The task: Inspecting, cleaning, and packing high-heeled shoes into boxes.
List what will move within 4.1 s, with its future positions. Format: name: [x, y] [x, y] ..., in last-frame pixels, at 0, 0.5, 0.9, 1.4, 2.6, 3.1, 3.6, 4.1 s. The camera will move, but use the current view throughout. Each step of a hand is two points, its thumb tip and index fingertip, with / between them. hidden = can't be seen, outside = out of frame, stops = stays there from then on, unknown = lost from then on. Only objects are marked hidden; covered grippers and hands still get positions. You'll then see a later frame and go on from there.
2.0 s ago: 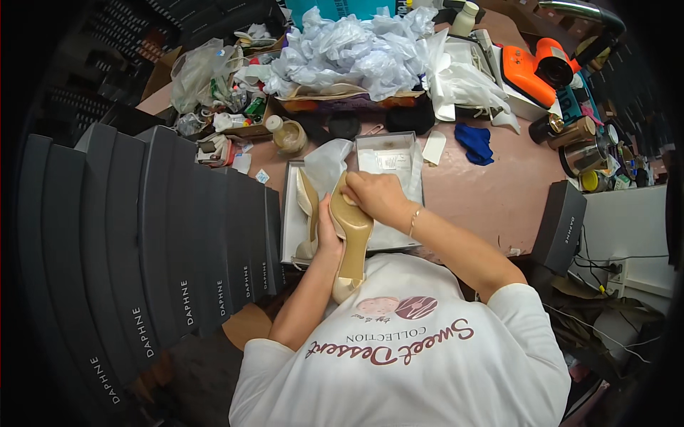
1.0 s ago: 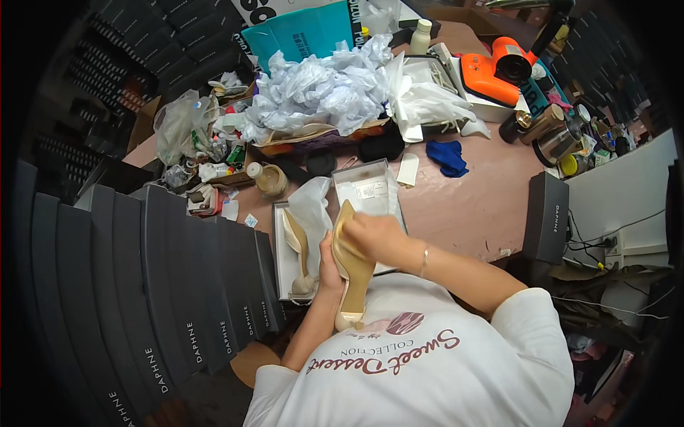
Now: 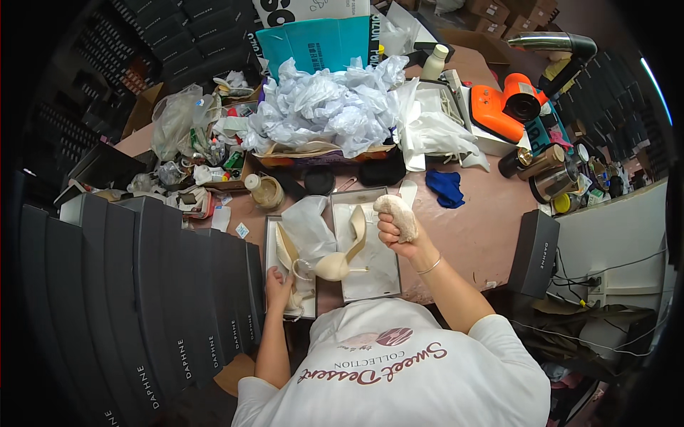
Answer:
cream high-heeled shoe: [290, 262] [301, 279] [355, 276] [339, 279] [334, 281] [329, 278] [309, 254] [319, 241]
beige cleaning cloth: [397, 216] [381, 249] [370, 271] [350, 267] [331, 248] [370, 211] [424, 211] [424, 211]
left hand: [293, 272]/[280, 263] [305, 300]/[319, 289] [368, 304]/[368, 301] [357, 301]/[356, 299] [298, 276]/[349, 283] [298, 268]/[341, 279] [310, 255]/[311, 236] [327, 257]/[326, 240]
right hand: [398, 197]/[388, 209] [372, 235]/[372, 240] [360, 257]/[373, 256] [344, 247]/[359, 248] [328, 259]/[338, 254] [365, 209]/[374, 203] [341, 258]/[326, 254] [348, 264]/[327, 276]

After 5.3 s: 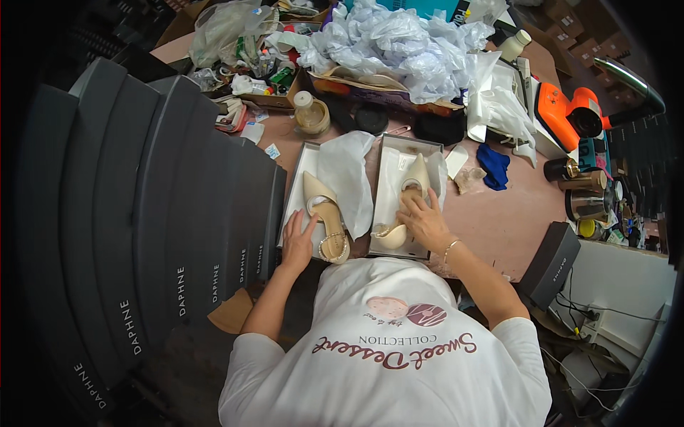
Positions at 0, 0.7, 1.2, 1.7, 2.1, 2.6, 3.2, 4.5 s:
cream high-heeled shoe: [408, 203] [425, 214] [436, 223] [429, 215] [414, 209] [418, 248] [434, 234] [466, 173]
cream high-heeled shoe: [326, 216] [379, 218] [384, 220] [365, 213] [332, 218] stops
left hand: [308, 236]/[315, 217] [380, 202]/[397, 187] [382, 218]/[402, 202] [371, 219]/[377, 207] [348, 223]/[351, 216] [361, 209]/[378, 206] [401, 188]/[406, 179] [408, 197]/[417, 180]
right hand: [410, 222]/[402, 213] [432, 171]/[412, 175] [434, 192]/[417, 194] [419, 206]/[409, 200] [407, 215]/[394, 199] [393, 254]/[397, 233] [409, 298]/[416, 255] [458, 204]/[434, 170]

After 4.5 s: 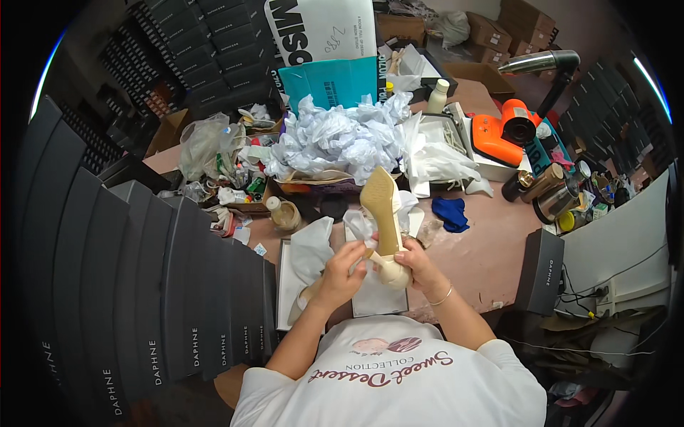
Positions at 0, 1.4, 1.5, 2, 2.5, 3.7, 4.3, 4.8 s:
cream high-heeled shoe: [386, 227] [416, 298] [420, 293] [428, 298] hidden [421, 276] [339, 220] hidden
white shoe dust bag: [361, 224] [412, 240] [423, 230] [441, 261] [457, 263] [418, 269] [338, 220] [444, 265]
white foam wrapping sheet: [376, 296] [376, 296] [376, 296] [376, 296] [376, 296] [376, 296] [376, 296] [374, 275]
left hand: [362, 260]/[366, 245] [399, 244]/[401, 237] [394, 254]/[396, 251] [401, 275]/[418, 263] [409, 302]/[429, 299] [414, 322]/[435, 315] [350, 259]/[337, 244] [373, 271]/[371, 261]
right hand: [397, 253]/[378, 234] [430, 316]/[409, 284] [419, 290]/[420, 270] [430, 297]/[418, 277] [427, 297]/[432, 281] [405, 292]/[414, 266] [397, 284]/[392, 258] [440, 277]/[438, 267]

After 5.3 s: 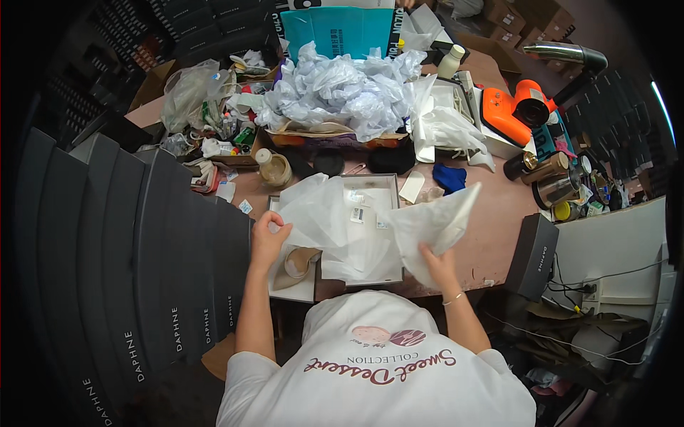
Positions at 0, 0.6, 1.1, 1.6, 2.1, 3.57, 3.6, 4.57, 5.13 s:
cream high-heeled shoe: [295, 267] [295, 267] [295, 267] [295, 267] [303, 253] [347, 264] [351, 263] [362, 283] [416, 294]
white shoe dust bag: [433, 233] [515, 232] [361, 231] hidden hidden hidden hidden hidden hidden
white foam wrapping sheet: [337, 230] [368, 234] [380, 223] [391, 228] [396, 226] stops
left hand: [288, 226]/[282, 225] [286, 223]/[283, 210] [301, 220]/[300, 195] [357, 262]/[361, 234] [303, 271]/[296, 250] [359, 265]/[370, 257] [359, 262]/[371, 252] [341, 279]/[349, 260] [378, 288]/[380, 281]
right hand: [422, 245]/[429, 235] [491, 253]/[494, 233] [352, 264]/[367, 256] [419, 239]/[413, 228] [335, 250]/[329, 222] [371, 231]/[362, 199] [374, 239]/[365, 206] [381, 249]/[391, 238] [386, 276]/[380, 282]

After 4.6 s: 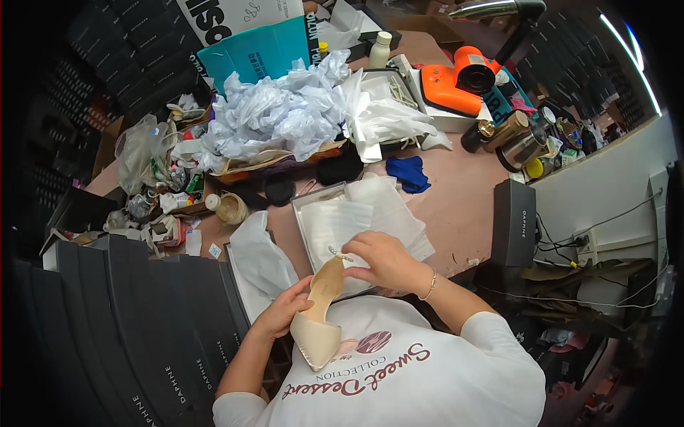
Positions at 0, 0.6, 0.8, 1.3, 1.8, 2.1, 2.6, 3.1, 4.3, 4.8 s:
cream high-heeled shoe: [321, 310] [392, 301] [391, 263] [286, 301] [256, 275] [249, 278] [243, 294] [245, 289] [245, 288] hidden
left hand: [313, 303]/[319, 280] [354, 301]/[356, 293] [342, 297]/[338, 289] [312, 275]/[328, 266] [273, 251]/[286, 248] [265, 269]/[275, 265] [270, 283]/[293, 270] stops
right hand: [342, 266]/[350, 253] [361, 287]/[357, 293] [367, 260]/[360, 269] [309, 273]/[305, 263] [362, 214]/[359, 194] [321, 192]/[314, 171] [197, 188]/[197, 190] [211, 170]/[214, 169] [196, 162]/[198, 162] [202, 174]/[207, 174]

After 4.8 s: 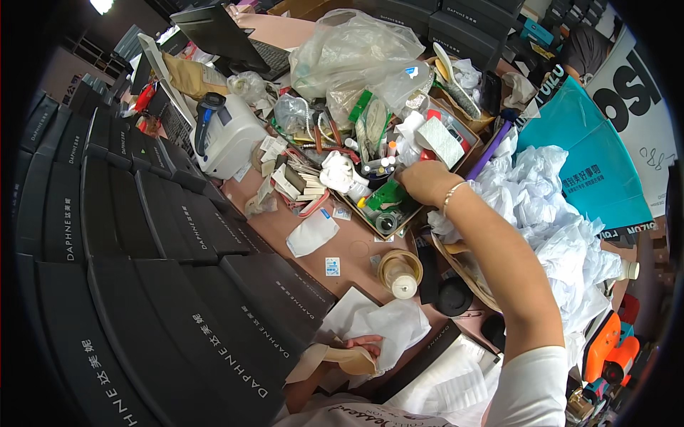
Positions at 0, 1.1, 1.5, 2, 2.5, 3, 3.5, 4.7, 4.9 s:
cream high-heeled shoe: hidden [340, 355] [324, 356] [309, 361] [337, 376] [331, 396] [335, 399] stops
pile of crumpled white tissue paper: [545, 219] [545, 219] [545, 219] [545, 219] [545, 219] [537, 233] [546, 245] [530, 230] [534, 232]
beige insole pad: hidden hidden hidden hidden [483, 277] [483, 277] [483, 277] [498, 270] [506, 271]
right hand: [407, 181]/[409, 182] [416, 169]/[412, 165] [447, 166]/[445, 156] [477, 408]/[481, 398] [507, 304]/[504, 289] [526, 274]/[516, 262] [521, 292]/[513, 281] [494, 267]/[502, 251] [500, 267]/[509, 253]

